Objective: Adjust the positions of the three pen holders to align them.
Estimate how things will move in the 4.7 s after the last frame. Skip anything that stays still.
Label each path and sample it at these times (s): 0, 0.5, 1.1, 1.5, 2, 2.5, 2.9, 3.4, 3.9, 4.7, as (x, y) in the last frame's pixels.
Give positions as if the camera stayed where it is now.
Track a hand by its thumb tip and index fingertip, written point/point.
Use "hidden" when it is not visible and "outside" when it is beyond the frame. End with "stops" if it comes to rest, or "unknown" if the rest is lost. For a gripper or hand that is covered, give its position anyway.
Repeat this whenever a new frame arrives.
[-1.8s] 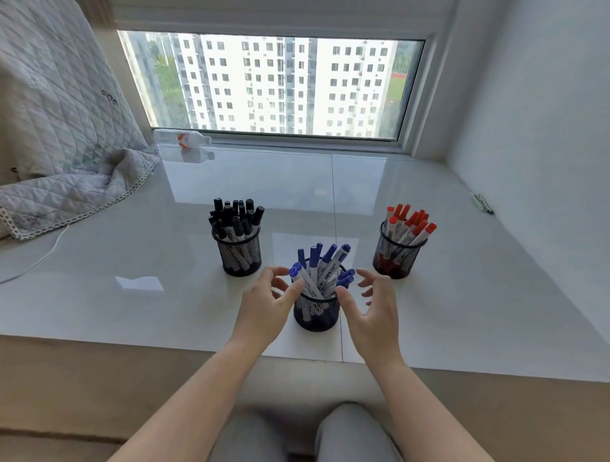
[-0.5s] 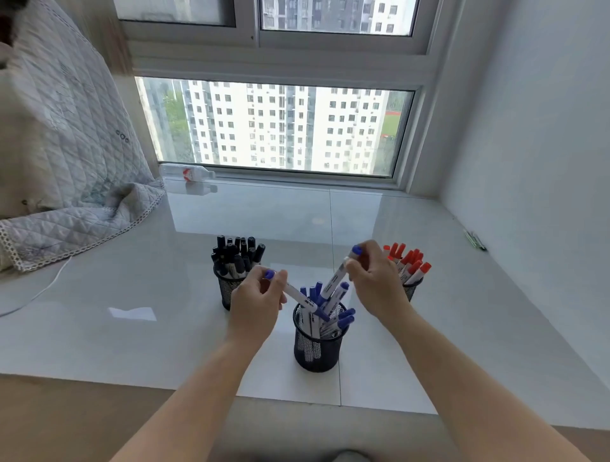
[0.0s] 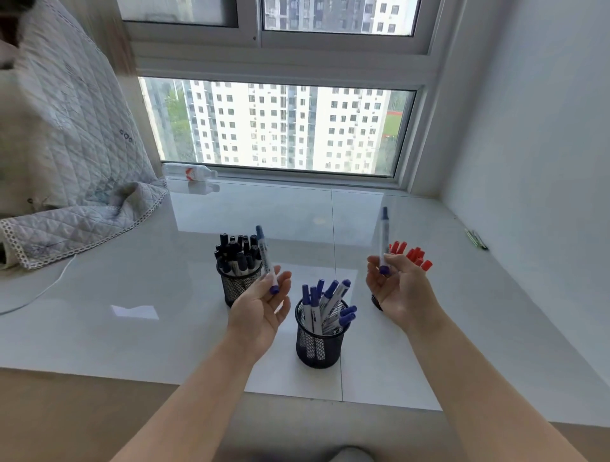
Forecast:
blue-capped white marker: (267, 259) (258, 271) (266, 286) (275, 286) (289, 296) (307, 316) hidden hidden hidden hidden
blue-capped white marker: (384, 241) (366, 254) (348, 294) (337, 313) hidden hidden hidden hidden hidden hidden
blue-capped white marker: hidden hidden hidden hidden (334, 300) (334, 300) (333, 301) (341, 289) (376, 232) (370, 255)
left hand: (272, 275)/(281, 269) (275, 277)/(280, 282) (285, 294)/(278, 283) (280, 281)/(286, 286) (298, 291)/(279, 266) (307, 304)/(306, 287) (305, 308)/(306, 302) (343, 332)/(315, 295) (338, 330)/(314, 303) (339, 330)/(313, 299)
right hand: (379, 258)/(376, 253) (357, 254)/(343, 262) (343, 293)/(352, 265) (338, 298)/(339, 286) (337, 314)/(335, 299) (356, 274)/(355, 278) (334, 284)/(340, 286) (345, 264)/(350, 271) (405, 242)/(401, 246) (353, 262)/(353, 253)

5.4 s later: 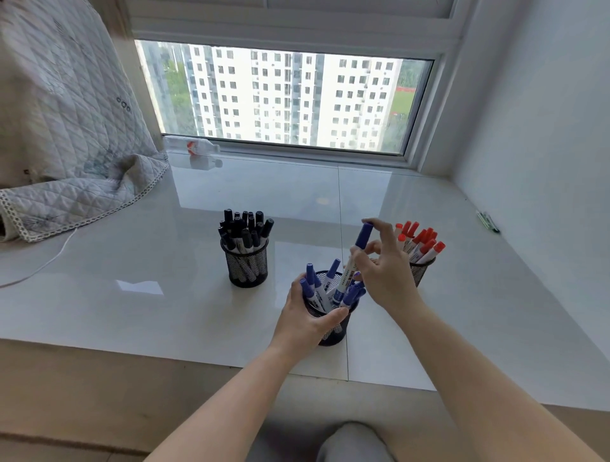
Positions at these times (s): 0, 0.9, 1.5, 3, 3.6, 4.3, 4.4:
black mesh holder of blue markers: (330, 316) (332, 316) (335, 299) (323, 271) (328, 275) stops
black mesh holder of red markers: (413, 271) (413, 271) (413, 271) (405, 299) (404, 332) (422, 327) (422, 327)
blue-capped white marker: (352, 263) (341, 287) hidden hidden hidden hidden hidden
red-capped white marker: hidden hidden hidden (384, 283) (384, 283) (379, 294) (380, 294)
left hand: (347, 310)/(320, 279) (347, 311)/(318, 277) (347, 301)/(313, 272) (324, 275)/(285, 250) (337, 297)/(335, 291) (374, 273)/(369, 270) (377, 275)/(371, 271)
right hand: (352, 245)/(361, 221) (355, 257)/(349, 252) (404, 278)/(444, 267) (372, 311)/(401, 295) (366, 333)/(399, 310) (395, 275)/(401, 272) (389, 275)/(399, 271)

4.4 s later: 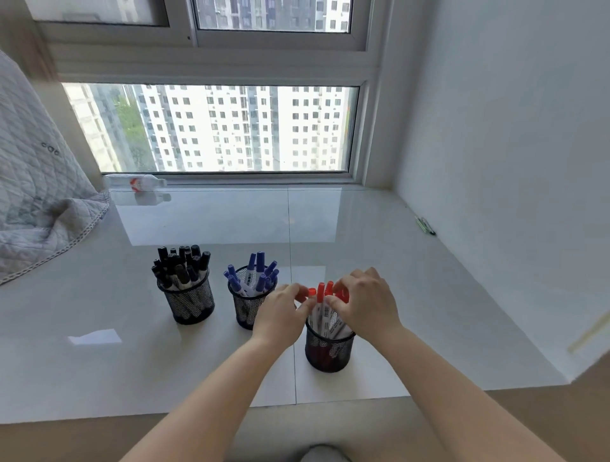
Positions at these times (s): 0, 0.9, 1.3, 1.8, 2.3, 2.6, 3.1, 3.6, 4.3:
red-capped white marker: (314, 311) (294, 278) (285, 260) (275, 274) (286, 289) (286, 293) (295, 285) (323, 295) hidden
red-capped white marker: hidden (365, 236) (410, 233) (361, 272) (344, 296) (341, 305) hidden hidden hidden
left hand: (314, 292)/(309, 290) (275, 269)/(275, 273) (277, 282)/(286, 276) (294, 289)/(298, 289) (307, 299)/(300, 294) (305, 295)/(300, 292) (299, 279)/(300, 281) (326, 288)/(308, 258) (320, 300)/(319, 301)
right hand: (324, 291)/(335, 286) (389, 228)/(390, 233) (380, 241)/(387, 233) (346, 277)/(346, 278) (339, 297)/(349, 272) (341, 299)/(341, 278) (346, 302)/(344, 296) (360, 307)/(359, 307) (360, 308)/(362, 305)

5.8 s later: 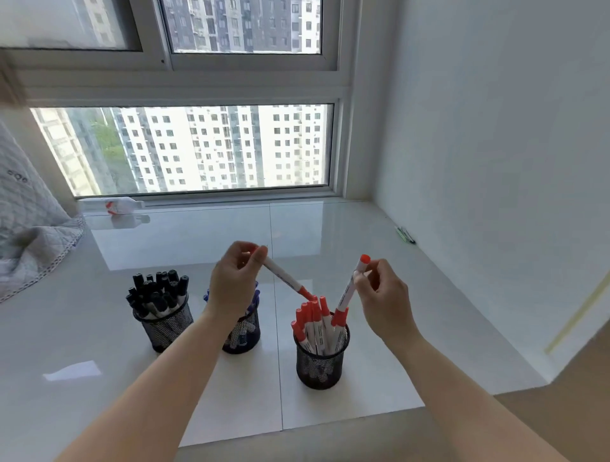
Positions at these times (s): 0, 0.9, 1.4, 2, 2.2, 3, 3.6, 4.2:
black mesh holder of red markers: (320, 362) (320, 362) (320, 362) (320, 362) (320, 362) (320, 362) (322, 360) (308, 334)
red-capped white marker: (283, 276) (268, 256) (260, 278) (281, 298) (283, 297) (304, 328) hidden hidden
red-capped white marker: (351, 290) (372, 282) (350, 325) (341, 337) hidden hidden hidden hidden
left hand: (263, 246)/(263, 253) (281, 282)/(287, 275) (285, 289)/(287, 290) (300, 300)/(277, 283) (302, 300)/(272, 275) (315, 322)/(295, 290) (304, 337)/(301, 314) (258, 381)/(255, 360)
right hand: (356, 273)/(359, 279) (356, 286)/(353, 281) (344, 327)/(350, 316) (338, 332)/(336, 316) (338, 334)/(336, 319) (339, 336)/(338, 320) (319, 367)/(344, 325) (290, 344)/(320, 317)

